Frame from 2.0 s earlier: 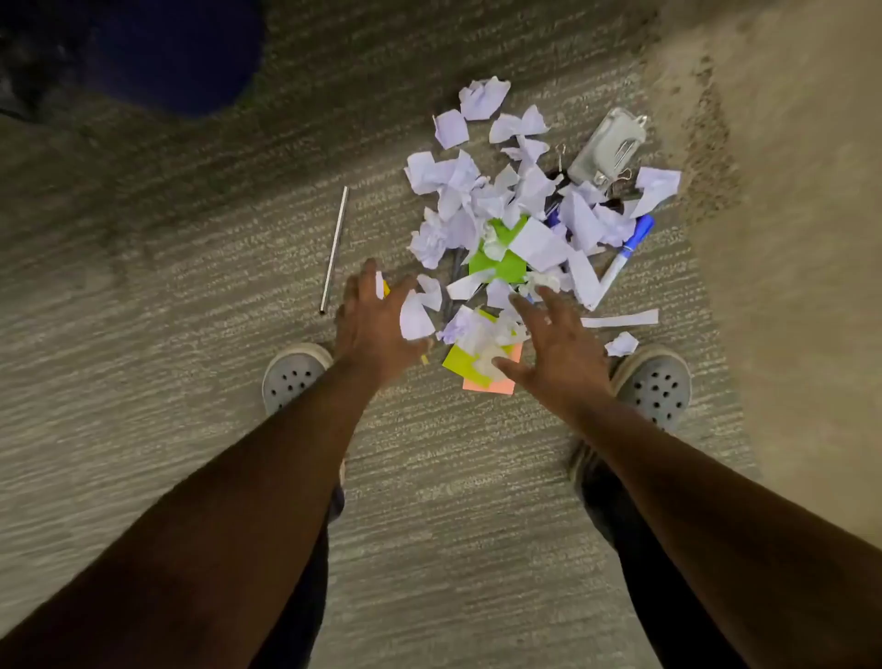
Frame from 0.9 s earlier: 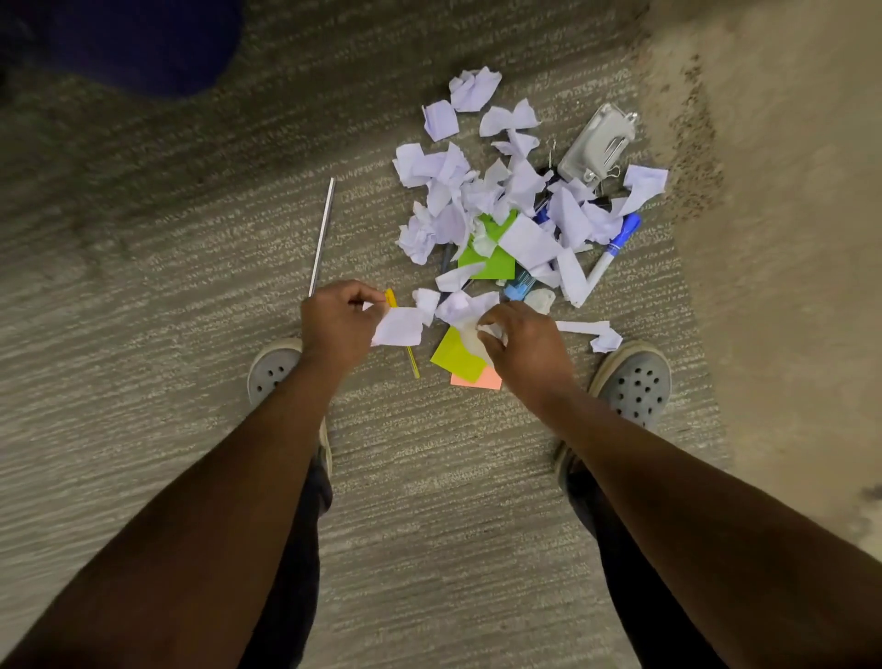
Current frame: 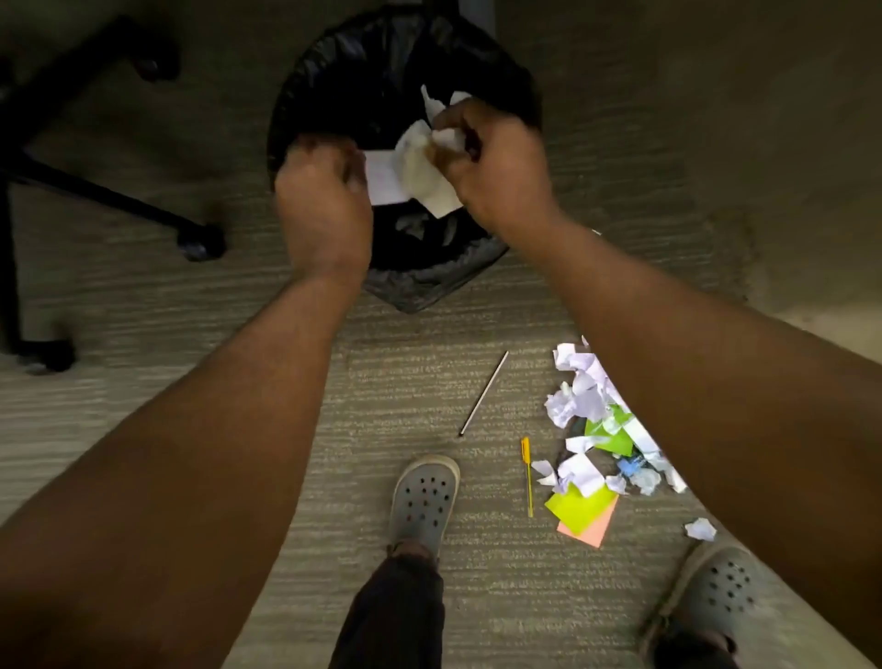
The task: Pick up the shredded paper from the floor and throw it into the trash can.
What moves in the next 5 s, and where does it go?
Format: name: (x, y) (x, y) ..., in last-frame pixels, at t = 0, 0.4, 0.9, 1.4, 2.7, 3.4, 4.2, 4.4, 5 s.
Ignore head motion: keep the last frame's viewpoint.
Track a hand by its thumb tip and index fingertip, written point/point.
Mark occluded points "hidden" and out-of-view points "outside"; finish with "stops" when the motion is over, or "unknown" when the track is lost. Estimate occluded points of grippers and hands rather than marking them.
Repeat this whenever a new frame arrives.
long white paper strip: (434, 102) (464, 185) (565, 200) (565, 200) (565, 200) (487, 205) (435, 138) (447, 180) (477, 187)
small white paper scrap: (544, 472) (544, 472) (544, 472) (544, 472) (514, 321) hidden hidden hidden hidden
bunch of white paper scraps: (580, 473) (580, 473) (580, 473) (580, 473) (625, 281) hidden hidden hidden hidden
left hand: (342, 148)/(337, 148) (407, 218)/(398, 195) (524, 435)/(527, 413) (543, 498)/(549, 462) (525, 331)/(517, 323) (427, 252)/(395, 229) (429, 283)/(392, 269) (427, 281)/(388, 253) (545, 418)/(540, 381)
right hand: (433, 138)/(440, 122) (493, 190)/(489, 177) (613, 458)/(606, 451) (597, 519)/(615, 480) (625, 289)/(636, 283) (536, 232)/(549, 179) (436, 143)/(448, 145) (481, 147)/(484, 146) (599, 448)/(604, 435)

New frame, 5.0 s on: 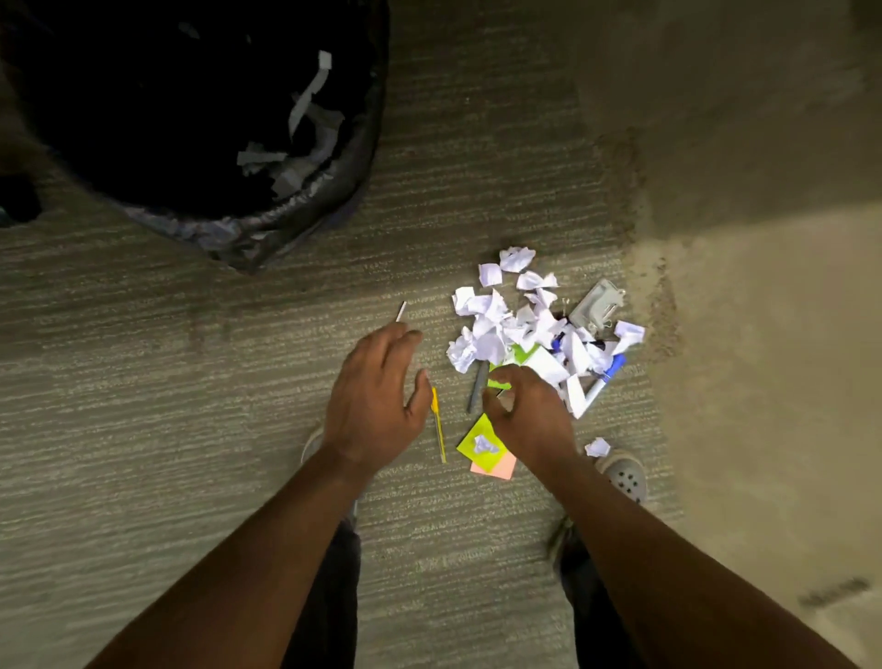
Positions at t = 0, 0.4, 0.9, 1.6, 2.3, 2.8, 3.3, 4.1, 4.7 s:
crumpled white paper scrap: (463, 350) (463, 350) (474, 339) (438, 356) (47, 26) hidden hidden hidden hidden
large bunch of white paper scraps: (492, 324) (492, 324) (489, 328) (525, 319) outside (295, 118) (241, 84) hidden hidden
left hand: (421, 372)/(414, 333) (457, 384)/(460, 330) (462, 337)/(468, 308) (444, 339)/(445, 334) outside (167, 90)/(163, 63) (167, 95)/(156, 73) (420, 349)/(418, 317) (461, 340)/(475, 325)
right hand: (488, 393)/(494, 378) (496, 367)/(511, 317) (494, 330)/(484, 302) (542, 331)/(547, 326) outside (255, 55)/(273, 37) (227, 7)/outside (556, 353)/(553, 343) (523, 347)/(534, 320)

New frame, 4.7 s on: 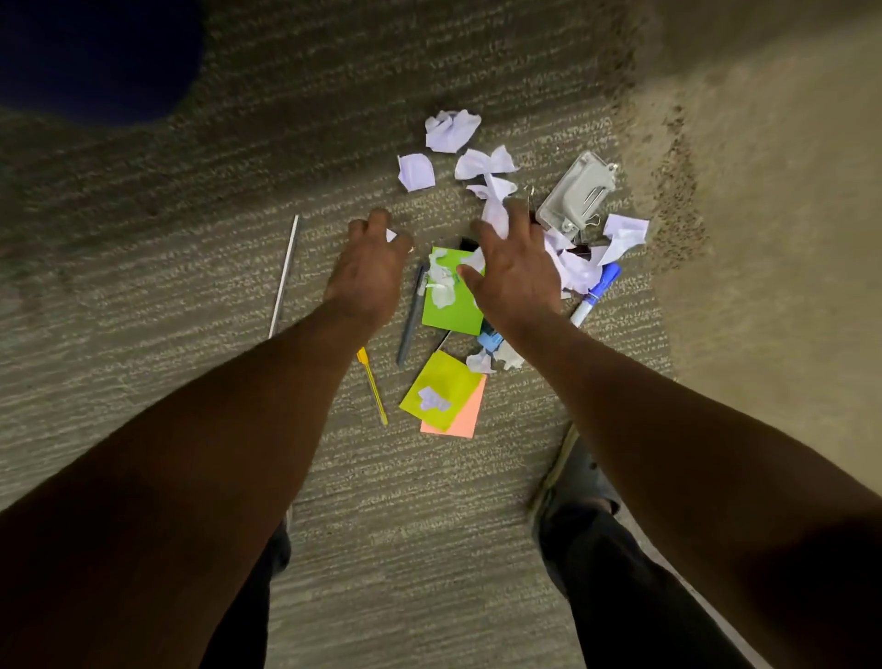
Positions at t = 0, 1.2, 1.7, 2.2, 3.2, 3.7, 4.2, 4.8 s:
folded white paper scraps: (390, 234) (358, 193) hidden hidden hidden hidden hidden hidden
small wad of white paper: (493, 203) (473, 195) hidden hidden hidden hidden hidden hidden
thin crumpled paper scraps: (440, 280) (440, 280) (440, 280) (440, 280) (440, 280) (427, 256) (409, 376) (442, 387)
crumpled white paper wad: (451, 131) (451, 131) (451, 131) (451, 131) (451, 131) (501, 139) (525, 216) (551, 301)
left hand: (381, 264)/(403, 241) (360, 191)/(372, 184) unknown
right hand: (468, 265)/(482, 224) (475, 200)/(446, 190) unknown

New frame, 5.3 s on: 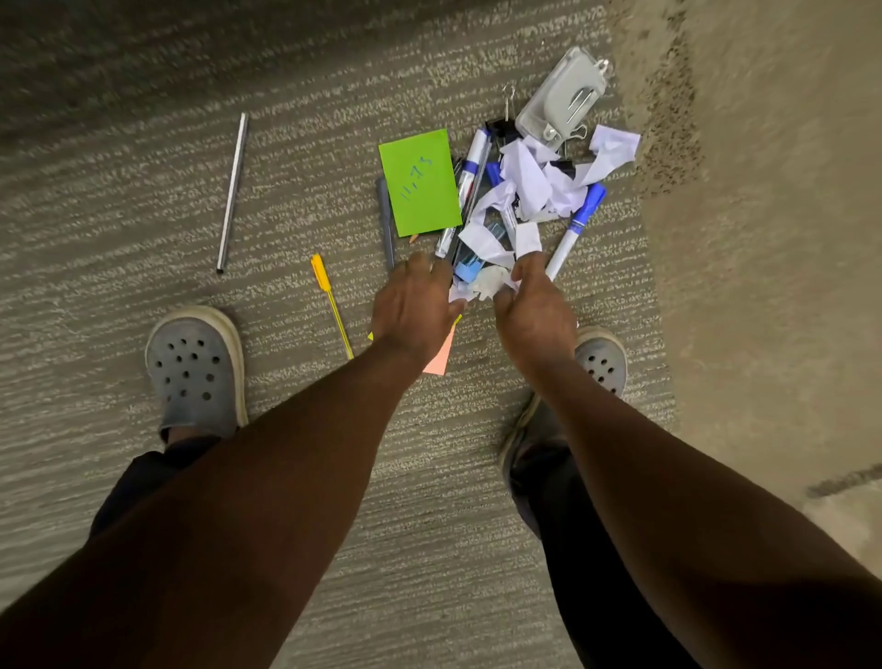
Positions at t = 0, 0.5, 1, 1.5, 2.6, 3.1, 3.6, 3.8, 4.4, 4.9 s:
thin crumpled paper scraps: (459, 291) (462, 298) (470, 287) (448, 315) hidden hidden hidden hidden hidden hidden
crumpled white paper wad: (499, 281) (495, 300) (549, 319) (531, 332) hidden hidden hidden hidden hidden hidden
bunch of white paper strips: (521, 177) (521, 177) (521, 177) (521, 177) (521, 177) (521, 177) (521, 177) (521, 177) (541, 195) (497, 173)
bunch of torn white paper: (565, 190) (565, 190) (565, 190) (565, 190) (565, 190) (565, 190) (565, 190) (565, 190) (572, 174) (663, 142)
left hand: (461, 299)/(443, 269) (454, 307)/(449, 300) (471, 289)/(457, 274) (446, 326)/(442, 319) unknown
right hand: (501, 284)/(517, 277) (487, 300)/(503, 287) (554, 329)/(562, 318) (530, 340)/(532, 314) unknown

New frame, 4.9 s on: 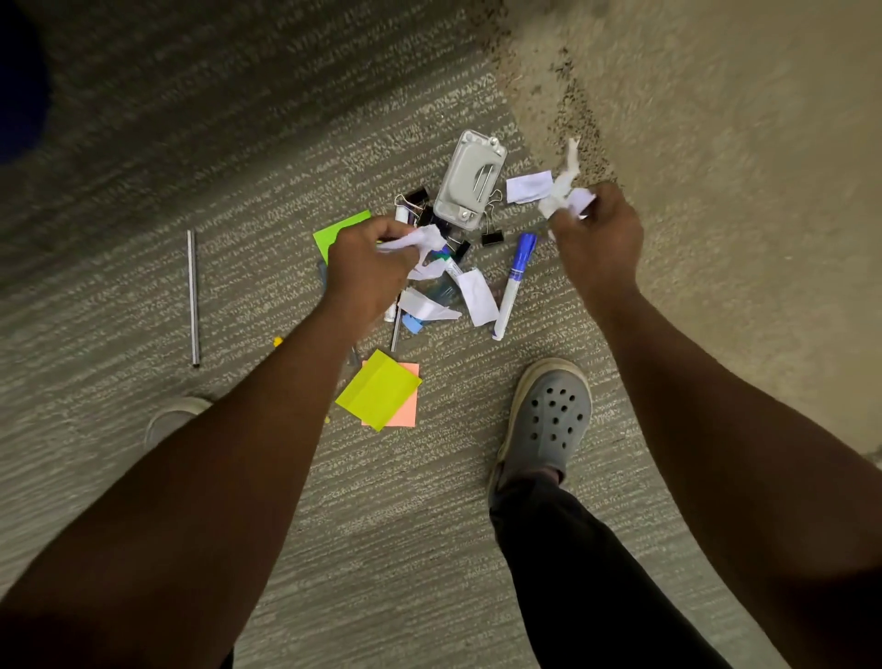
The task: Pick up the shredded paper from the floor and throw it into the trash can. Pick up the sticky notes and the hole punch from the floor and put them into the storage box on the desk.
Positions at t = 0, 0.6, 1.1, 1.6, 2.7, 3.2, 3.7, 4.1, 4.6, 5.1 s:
bunch of white paper strips: (418, 244) (379, 253) (431, 311) (402, 307) (253, 431) outside outside outside outside hidden
bunch of torn white paper: (566, 190) (523, 179) (531, 204) (480, 289) (335, 395) outside outside outside outside hidden
left hand: (416, 251)/(418, 240) (363, 241)/(385, 251) (443, 332)/(440, 292) (396, 303)/(381, 310) (179, 429)/(202, 439) unknown
right hand: (557, 207)/(571, 205) (530, 186)/(548, 162) (537, 227)/(540, 217) (485, 317)/(486, 312) (313, 394)/(283, 400) unknown

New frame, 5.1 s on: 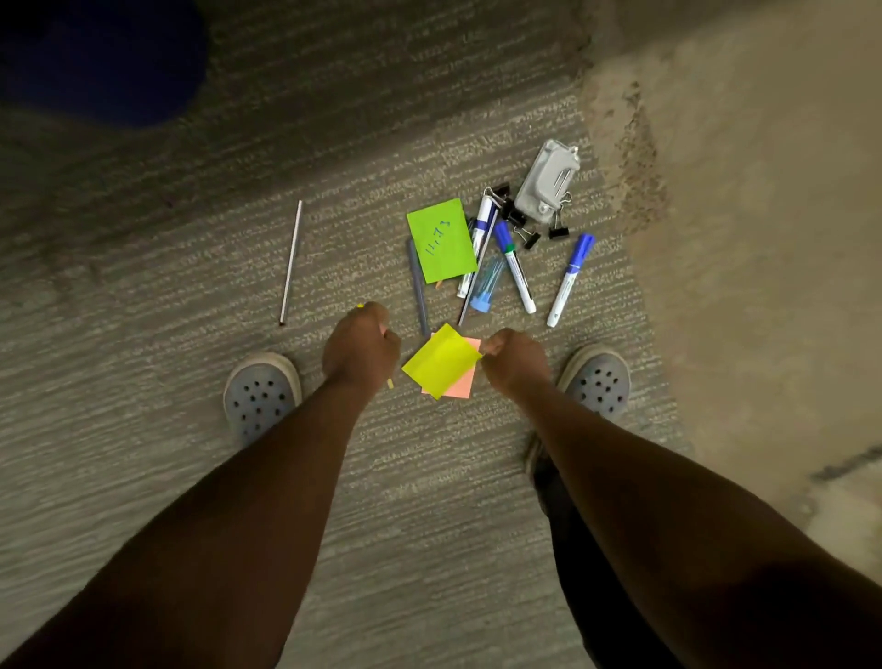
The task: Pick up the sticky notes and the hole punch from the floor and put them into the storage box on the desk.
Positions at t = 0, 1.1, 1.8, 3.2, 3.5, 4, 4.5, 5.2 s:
yellow sticky note pad: (441, 361) (452, 369) (396, 298) (381, 272) (357, 290) (317, 316) hidden hidden
pink sticky note pad: (460, 383) (429, 373) (404, 337) (435, 358) (423, 375) (507, 596) hidden hidden
green sticky note pad: (441, 240) (441, 240) (441, 240) (406, 317) (390, 333) (394, 449) hidden hidden
grey metal hole punch: (547, 181) (547, 181) (547, 181) (549, 175) (556, 184) (726, 346) hidden hidden
left hand: (384, 334)/(385, 322) (438, 355)/(420, 352) (385, 285)/(387, 283) (391, 291)/(363, 250) (373, 306)/(340, 267) (300, 453)/(219, 297) unknown
right hand: (492, 356)/(488, 349) (464, 374)/(460, 365) (449, 252)/(484, 224) (535, 156)/(571, 170) (544, 170)/(569, 183) (837, 254)/(729, 312) unknown

